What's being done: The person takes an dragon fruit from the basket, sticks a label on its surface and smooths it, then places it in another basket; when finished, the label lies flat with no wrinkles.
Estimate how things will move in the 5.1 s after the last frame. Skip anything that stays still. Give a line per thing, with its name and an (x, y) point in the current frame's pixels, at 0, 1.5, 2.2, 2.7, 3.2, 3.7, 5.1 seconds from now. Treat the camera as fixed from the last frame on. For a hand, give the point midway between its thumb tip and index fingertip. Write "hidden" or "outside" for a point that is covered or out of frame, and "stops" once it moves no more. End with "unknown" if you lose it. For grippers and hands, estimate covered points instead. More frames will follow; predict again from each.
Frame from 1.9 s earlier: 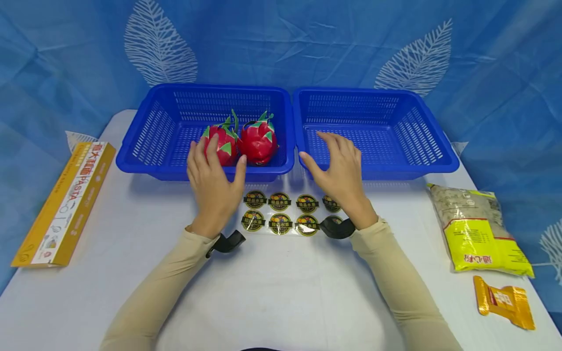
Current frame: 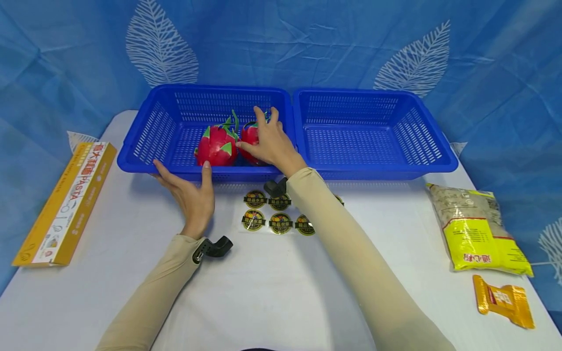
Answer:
red dragon fruit: (253, 140) (254, 141) (254, 140) (255, 135) (259, 135) (270, 144) (279, 266)
right hand: (246, 124) (249, 139) (250, 135) (251, 133) (260, 127) (276, 138) (285, 271)

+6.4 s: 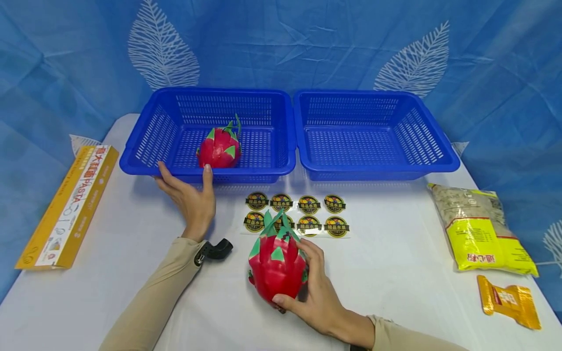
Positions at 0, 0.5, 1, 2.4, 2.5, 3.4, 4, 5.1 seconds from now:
round black and gold label: (309, 205) (309, 205) (309, 205) (307, 203) (307, 203) (306, 204) (305, 206) (300, 222)
left hand: (183, 164) (190, 176) (249, 204) unknown
right hand: (287, 268) (288, 265) (306, 241) (313, 196) (312, 196) (311, 199) (305, 204) (293, 221)

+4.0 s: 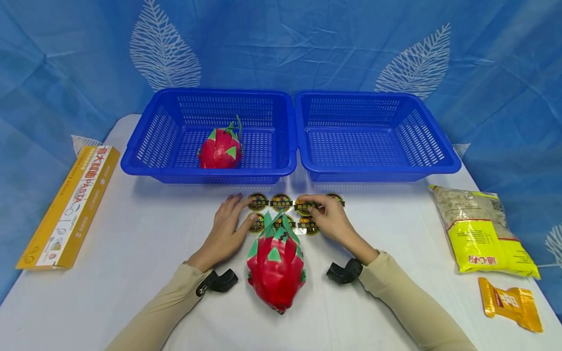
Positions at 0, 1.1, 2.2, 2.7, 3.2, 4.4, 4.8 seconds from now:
red dragon fruit: (277, 272) (278, 271) (273, 236) (267, 226) (267, 228) stops
round black and gold label: (306, 207) (301, 223) (305, 228) (293, 240) stops
left hand: (254, 208) (280, 237) (260, 211) (250, 207) (251, 208) stops
right hand: (306, 205) (294, 222) (298, 228) (284, 241) (279, 244) (285, 223) (284, 227)

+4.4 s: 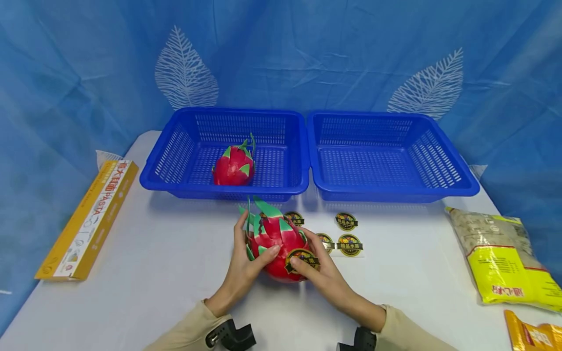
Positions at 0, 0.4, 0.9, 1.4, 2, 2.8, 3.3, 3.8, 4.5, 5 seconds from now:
red dragon fruit: (279, 249) (281, 248) (282, 249) (280, 248) (282, 251) (288, 262) (290, 267) (291, 269) (295, 264) (311, 263)
round black and gold label: (302, 261) (303, 260) (302, 262) (297, 260) (298, 262) (305, 281) (307, 290) (307, 294) (308, 290) (325, 288)
left hand: (263, 227) (265, 229) (264, 230) (261, 230) (263, 231) (274, 238) (280, 244) (281, 246) (284, 244) (290, 245)
right hand: (296, 242) (295, 246) (295, 244) (301, 237) (302, 239) (296, 243) (299, 248) (298, 249) (302, 249) (315, 248)

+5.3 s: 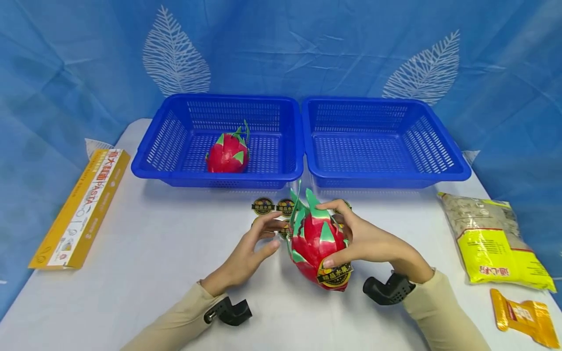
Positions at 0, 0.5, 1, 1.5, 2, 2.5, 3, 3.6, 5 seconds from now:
red dragon fruit: (319, 250) (348, 213) (363, 147) (350, 127) (341, 140) (334, 149) (342, 151) (348, 152) (350, 152)
round black and gold label: (334, 274) (361, 237) (370, 163) (356, 134) (341, 145) (336, 150) (347, 151) (361, 155) hidden
left hand: (283, 227) (297, 209) (324, 181) (330, 163) stops
right hand: (324, 233) (358, 194) (373, 125) (358, 103) (344, 122) (339, 131) (349, 131) (358, 133) (347, 120)

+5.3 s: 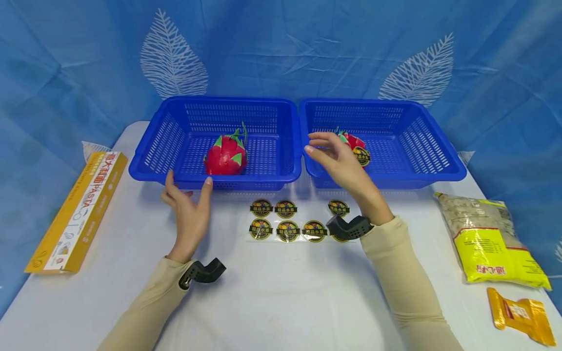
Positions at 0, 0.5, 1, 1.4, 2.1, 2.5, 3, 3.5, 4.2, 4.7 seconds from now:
red dragon fruit: (226, 157) (226, 157) (226, 157) (226, 157) (225, 157) (226, 157) (227, 158) (228, 158) (229, 153) (228, 142)
right hand: (309, 141) (262, 172) (233, 145) (219, 126) (224, 138) (219, 140) (220, 143) (221, 143) (223, 136) (231, 122)

